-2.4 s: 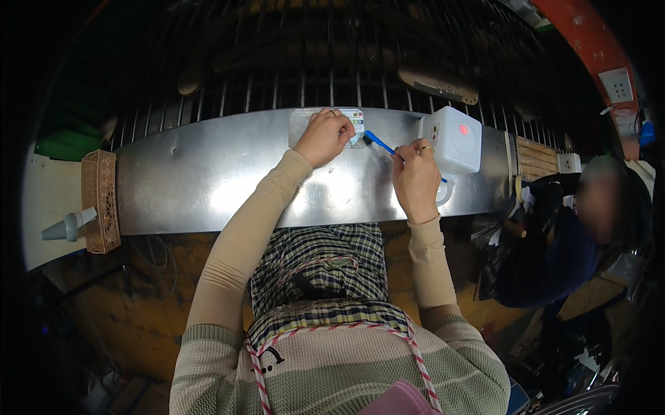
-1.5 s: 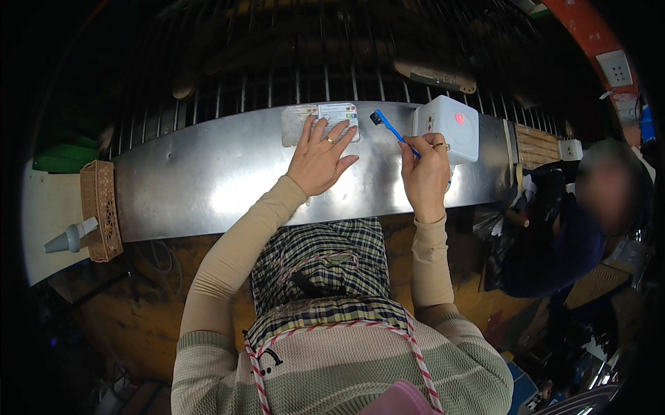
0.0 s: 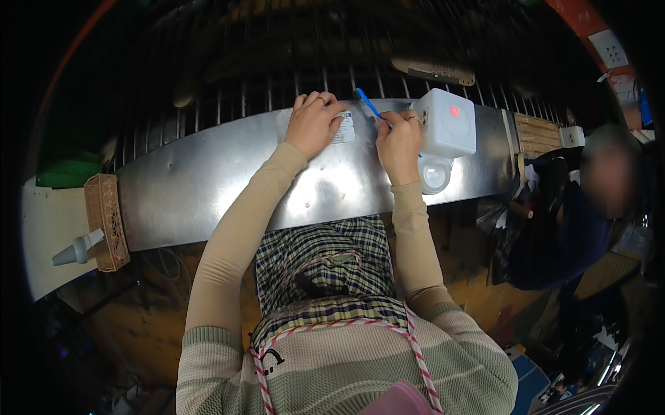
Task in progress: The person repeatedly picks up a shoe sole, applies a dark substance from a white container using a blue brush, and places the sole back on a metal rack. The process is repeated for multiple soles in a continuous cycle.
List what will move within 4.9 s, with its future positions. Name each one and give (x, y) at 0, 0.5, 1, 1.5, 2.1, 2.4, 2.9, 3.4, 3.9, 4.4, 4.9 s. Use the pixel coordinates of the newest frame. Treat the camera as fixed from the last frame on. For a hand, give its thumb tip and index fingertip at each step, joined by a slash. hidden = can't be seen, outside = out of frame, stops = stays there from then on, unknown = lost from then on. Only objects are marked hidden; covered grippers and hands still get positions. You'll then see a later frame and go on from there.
blue toothbrush: (377, 114) (368, 116) (368, 117) (370, 114) (401, 95) (424, 78) (428, 51) (423, 55) (429, 61) stops
left hand: (339, 119)/(344, 109) (337, 121)/(342, 111) (335, 122)/(341, 113) (335, 122)/(339, 113) (327, 121)/(344, 110) (324, 119)/(346, 105) (322, 121)/(350, 92) (348, 134)/(381, 111) (343, 133)/(343, 100) (375, 173)/(379, 134) (377, 175)/(385, 143)
right hand: (382, 121)/(382, 116) (375, 122)/(374, 119) (378, 122)/(377, 121) (375, 123)/(375, 120) (407, 107)/(407, 103) (430, 88)/(430, 83) (429, 55)/(431, 51) (424, 56)/(425, 53) (418, 57)/(425, 57) stops

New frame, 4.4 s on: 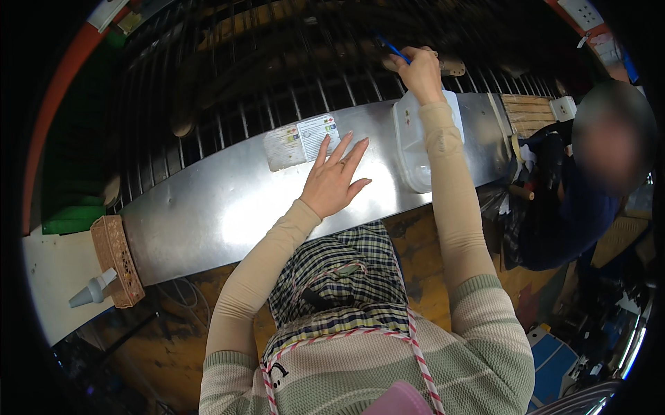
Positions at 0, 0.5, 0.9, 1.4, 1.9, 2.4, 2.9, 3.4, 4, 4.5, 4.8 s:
blue toothbrush: (404, 58) (403, 59) (405, 60) (403, 58) (405, 60) (355, 99) (349, 117) (354, 112) (354, 111) (405, 50) (403, 44)
left hand: (368, 180)/(365, 140) (370, 182)/(373, 149) (345, 162)/(331, 125) (331, 126)/(343, 96) (324, 131)/(341, 101) (315, 130)/(304, 97) (314, 125)/(296, 95) (313, 126)/(296, 97) (316, 124)/(295, 97) (327, 116)/(297, 83) (325, 109)/(288, 86)
right hand: (392, 58)/(400, 54) (392, 58)/(399, 56) (392, 58)/(399, 56) (391, 55)/(402, 54) (389, 54)/(400, 55) (361, 103)/(363, 99) (355, 121)/(358, 122) (360, 117)/(362, 118) (357, 116)/(360, 115) (408, 55)/(411, 53) (401, 44)/(405, 42)

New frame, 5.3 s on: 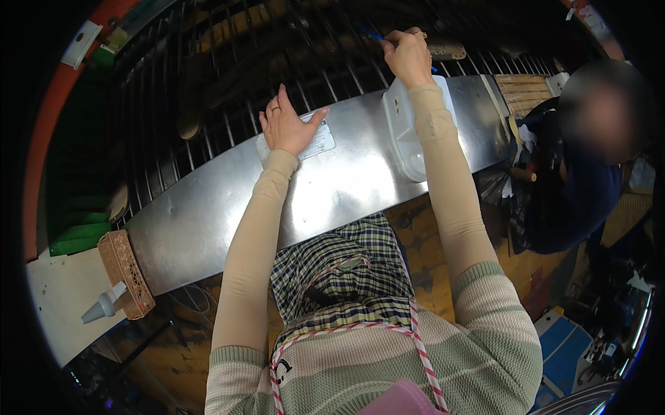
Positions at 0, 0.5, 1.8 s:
left hand: (325, 111)/(280, 87) (303, 101)/(281, 88) (321, 137)/(313, 117)

